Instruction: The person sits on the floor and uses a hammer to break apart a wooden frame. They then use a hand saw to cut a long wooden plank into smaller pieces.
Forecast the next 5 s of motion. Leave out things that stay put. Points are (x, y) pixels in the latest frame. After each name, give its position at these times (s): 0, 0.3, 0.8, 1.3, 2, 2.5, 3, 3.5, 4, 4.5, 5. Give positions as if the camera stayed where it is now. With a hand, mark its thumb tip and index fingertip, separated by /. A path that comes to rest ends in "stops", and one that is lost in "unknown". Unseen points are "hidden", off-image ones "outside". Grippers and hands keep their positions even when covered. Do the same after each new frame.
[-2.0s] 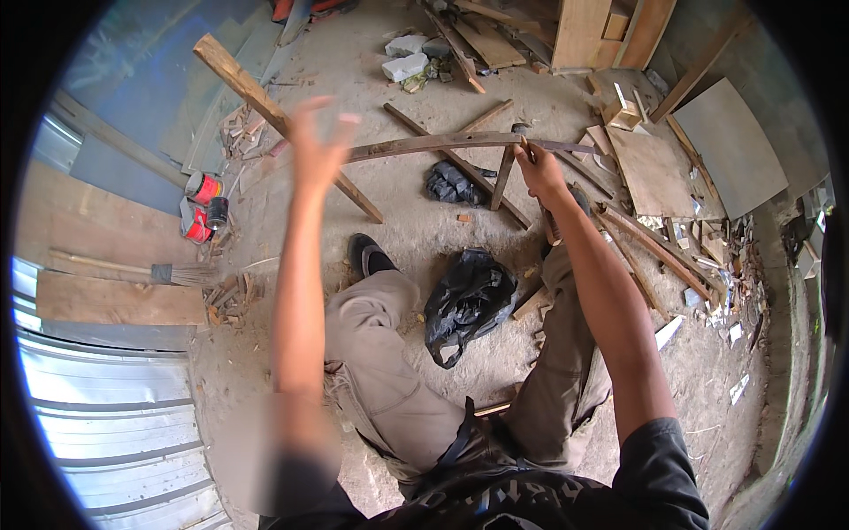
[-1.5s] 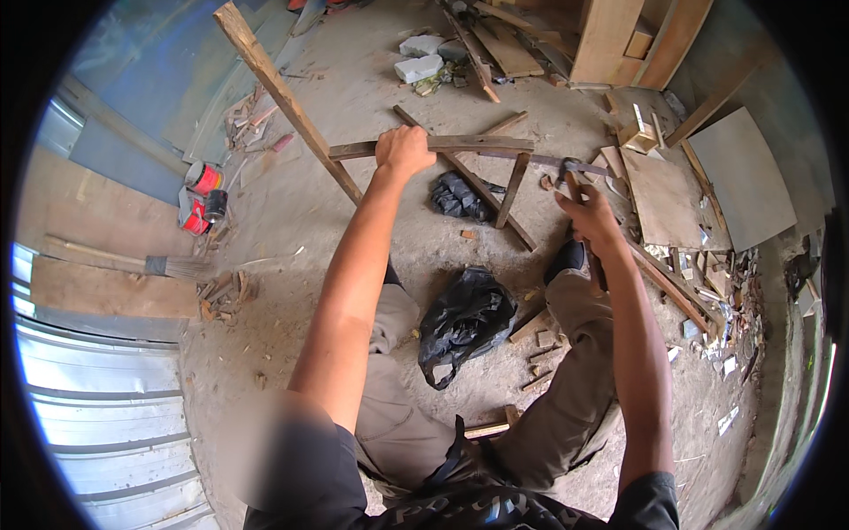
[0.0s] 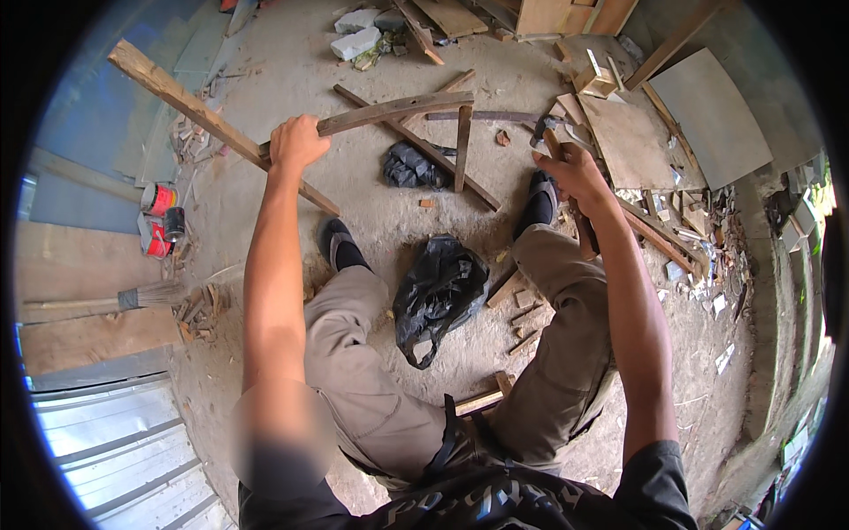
h-shaped wooden frame: (371, 114) (373, 115) (368, 119) (373, 118) (380, 117) (376, 118) (375, 133) (376, 128) (375, 139) (229, 113) (217, 127)
claw hammer with wooden handle: (557, 154) (552, 154) (554, 154) (544, 155) (546, 157) (539, 157) (544, 160) (543, 163) (541, 164) (586, 164) (595, 165)
left hand: (323, 136)/(315, 131) (326, 138)/(321, 133) (332, 136)/(327, 128) (366, 138)/(349, 112) (384, 138)/(371, 108) (384, 139)/(371, 107) (393, 147)/(371, 100) (394, 149)/(372, 111) (372, 151)/(360, 135) (255, 125)/(252, 144) (245, 111)/(239, 132)
right hand: (537, 157)/(551, 160) (531, 159)/(545, 161) (533, 162)/(549, 156) (519, 156)/(539, 150) (523, 161)/(540, 158) (515, 162)/(535, 158) (522, 165)/(542, 162) (520, 168)/(540, 169) (518, 168)/(540, 167) (566, 162)/(576, 173) (574, 150)/(581, 171)

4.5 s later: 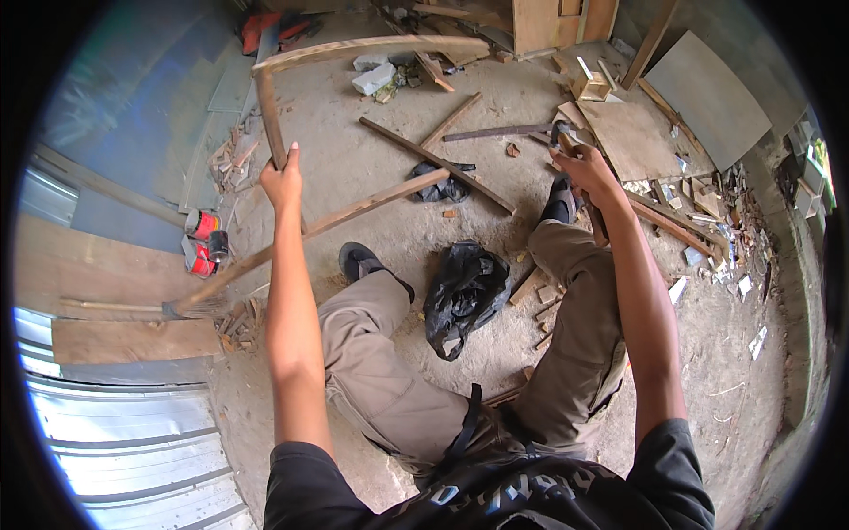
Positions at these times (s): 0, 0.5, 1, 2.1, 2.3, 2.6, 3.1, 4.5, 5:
h-shaped wooden frame: (275, 136) (266, 145) (214, 173) (192, 73) (295, 159) (375, 201) (342, 103) (273, 138) (274, 110)
claw hammer with wooden handle: (572, 152) (579, 151) (647, 104) (583, 148) (575, 209) (567, 264) (557, 251) (542, 248) (542, 248)
flat dark wooden slat: (501, 130) (501, 130) (501, 130) (501, 130) (501, 130) (501, 130) (501, 130) (492, 112) (392, 196)
left hand: (296, 145)/(294, 161) (288, 133)/(284, 150) (234, 153)/(228, 179) (167, 301)/(184, 265) (310, 298)/(344, 263) (368, 278)/(369, 293) (338, 214)/(334, 234) (275, 211)/(282, 218) (283, 190)/(291, 204)
right hand: (553, 152)/(566, 163) (557, 141)/(568, 158) (610, 64)/(614, 91) (595, 86)/(586, 97) (580, 159)/(579, 168) (568, 230)/(571, 242) (552, 241)/(554, 245) (498, 121)/(500, 109) (414, 223)/(387, 220)

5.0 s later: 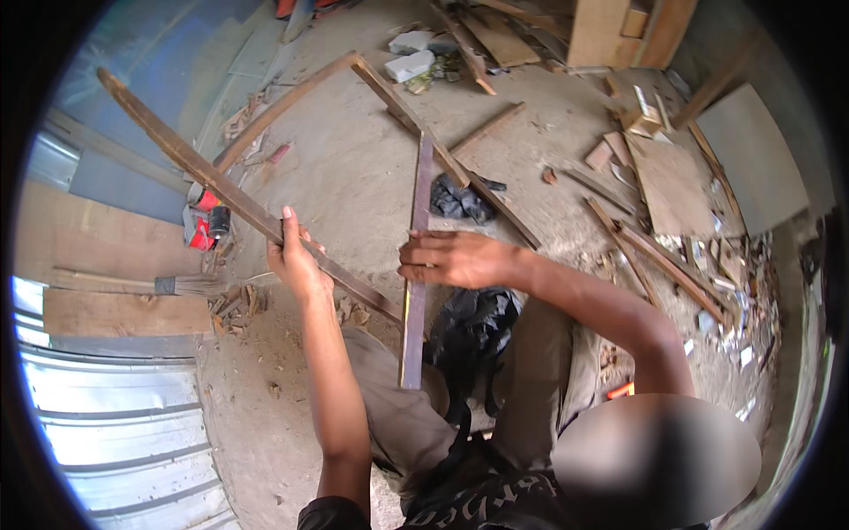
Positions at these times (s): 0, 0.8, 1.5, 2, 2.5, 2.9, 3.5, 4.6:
h-shaped wooden frame: (281, 103) (246, 131) (236, 130) (277, 156) (280, 144) (286, 139) (231, 184) (352, 200)
flat dark wooden slat: (417, 258) (439, 291) (442, 260) (527, 232) (559, 187) (552, 218) stops
T-shaped wooden piece: (464, 172) (464, 172) (464, 172) (464, 172) (464, 172) (461, 166) (446, 162) (506, 183)
left hand: (283, 208)/(292, 223) (269, 247)/(288, 254) (279, 247)/(289, 257) (310, 233)/(311, 238) (303, 227)/(304, 232) (293, 232)/(295, 242) (263, 257)/(267, 261) (377, 224)/(387, 227)
right hand: (435, 270)/(404, 263) (457, 269)/(429, 264) (458, 270)/(440, 238) (530, 189)/(550, 178) (555, 226)/(570, 209) (512, 242)/(523, 227) (497, 224)/(513, 229) (523, 312)/(530, 324)

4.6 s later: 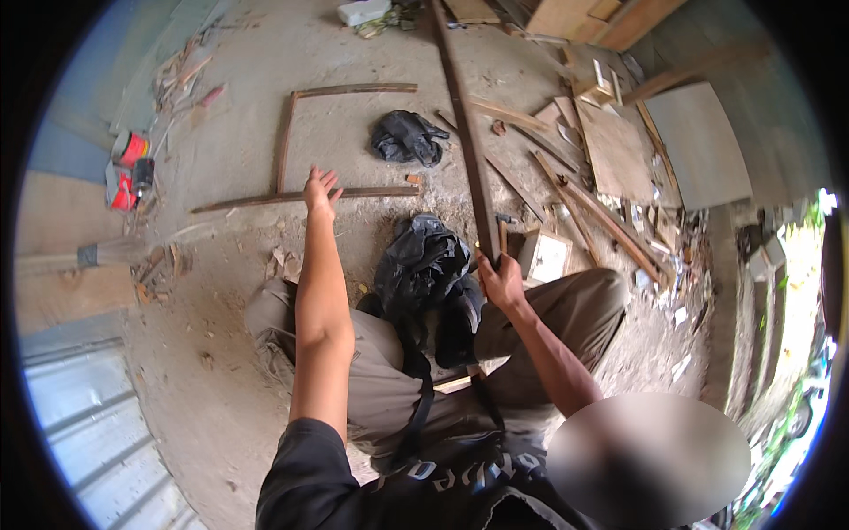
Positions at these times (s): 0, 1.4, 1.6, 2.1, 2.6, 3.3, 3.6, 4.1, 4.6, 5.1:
T-shaped wooden piece: (464, 119) (392, 236) (376, 240) (369, 223) (372, 245) (443, 220) (441, 206) (428, 223) (409, 213) (495, 141)
left hand: (315, 166)/(323, 170) (388, 216)/(389, 231) (370, 217)/(368, 232) (368, 205)/(369, 211) (385, 241)/(383, 242) (451, 194)/(455, 197) (459, 176)/(459, 180) (447, 199)/(446, 210) (428, 195)/(431, 195) (484, 208)/(457, 186)
right hand: (476, 251)/(481, 265) (501, 243)/(497, 250) (516, 236)/(509, 244) (529, 234)/(531, 239) (508, 259)/(525, 251) (527, 248)/(543, 245) (562, 228)/(571, 227) (519, 258)/(513, 264) (519, 247)/(493, 244) (470, 259)/(473, 270)

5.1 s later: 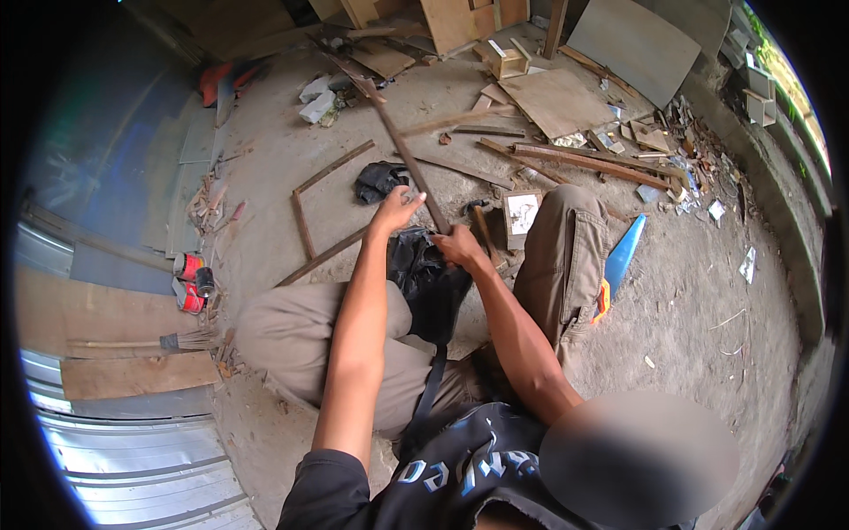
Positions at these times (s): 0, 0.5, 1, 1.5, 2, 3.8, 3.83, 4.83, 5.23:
T-shaped wooden piece: (401, 146) (449, 171) (439, 159) (441, 165) stops
long wooden plank: (606, 156) (606, 156) (606, 156) (606, 156) (606, 156) (599, 174) (600, 174) (526, 221) (512, 218)
left hand: (423, 194)/(408, 192) (437, 204)/(431, 208) (429, 217)/(424, 221) (485, 219)/(480, 221) (532, 219)/(523, 199) (512, 210)/(506, 204) (506, 212)/(503, 213) (495, 252)/(484, 239) (476, 234)/(472, 220)
right hand: (431, 236)/(444, 246) (474, 240)/(480, 247) (464, 224)/(469, 225) (532, 199)/(530, 197) (586, 229)/(585, 227) (586, 180)/(576, 165) (585, 180)/(575, 166) (558, 274)/(565, 278) (544, 294)/(551, 294)

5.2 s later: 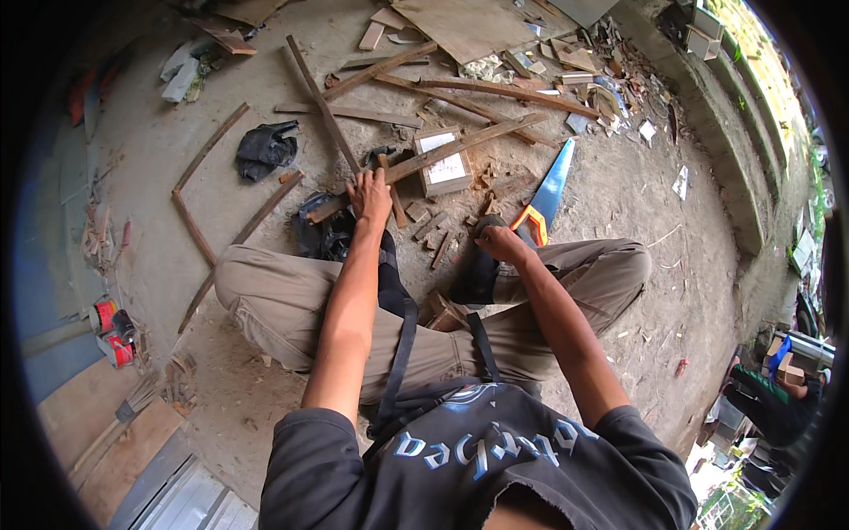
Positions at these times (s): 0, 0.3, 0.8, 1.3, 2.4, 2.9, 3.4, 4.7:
claw hammer with wooden handle: (391, 185) (388, 180) (391, 187) (382, 211) (468, 229) (494, 242) (529, 218) (500, 141)
long wooden plank: (424, 159) (436, 155) (436, 155) (436, 155) (436, 155) (436, 155) (439, 153) (441, 147)
left hand: (388, 187)/(380, 172) (400, 206)/(391, 200) (411, 208)/(405, 215) (402, 215)/(403, 226) (411, 218)/(403, 227) (407, 195)/(404, 187) (392, 180)/(385, 160) (444, 162)/(439, 144)
right hand: (476, 239)/(483, 238) (478, 241)/(486, 239) (481, 239)/(488, 240) (409, 207)/(413, 224) (462, 241)/(474, 254) (489, 259)/(493, 269) (511, 232)/(510, 249) (488, 154)/(486, 174)

